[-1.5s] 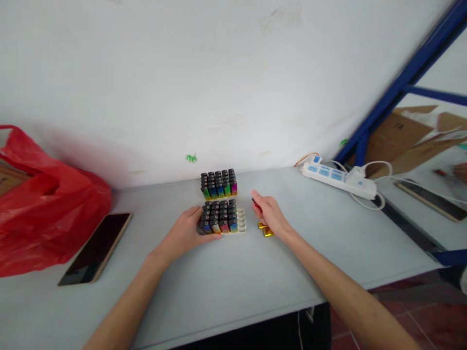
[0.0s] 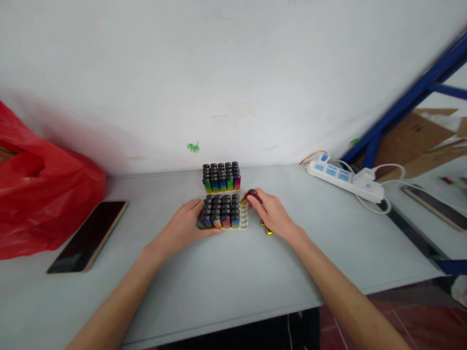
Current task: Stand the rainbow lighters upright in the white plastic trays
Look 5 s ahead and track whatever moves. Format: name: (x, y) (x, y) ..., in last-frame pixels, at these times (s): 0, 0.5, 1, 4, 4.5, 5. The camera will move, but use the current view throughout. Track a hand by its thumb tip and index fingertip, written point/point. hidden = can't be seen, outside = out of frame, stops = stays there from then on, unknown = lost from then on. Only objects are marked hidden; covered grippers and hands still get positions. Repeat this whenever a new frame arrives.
pink and gold rainbow lighter: (263, 223) (263, 223) (263, 223) (263, 203) (253, 207) (245, 205)
right hand: (247, 195)/(248, 204) (243, 205)/(242, 207) (278, 215)/(278, 209) (250, 201)/(255, 202) (248, 203)/(249, 205) (244, 209)/(251, 217)

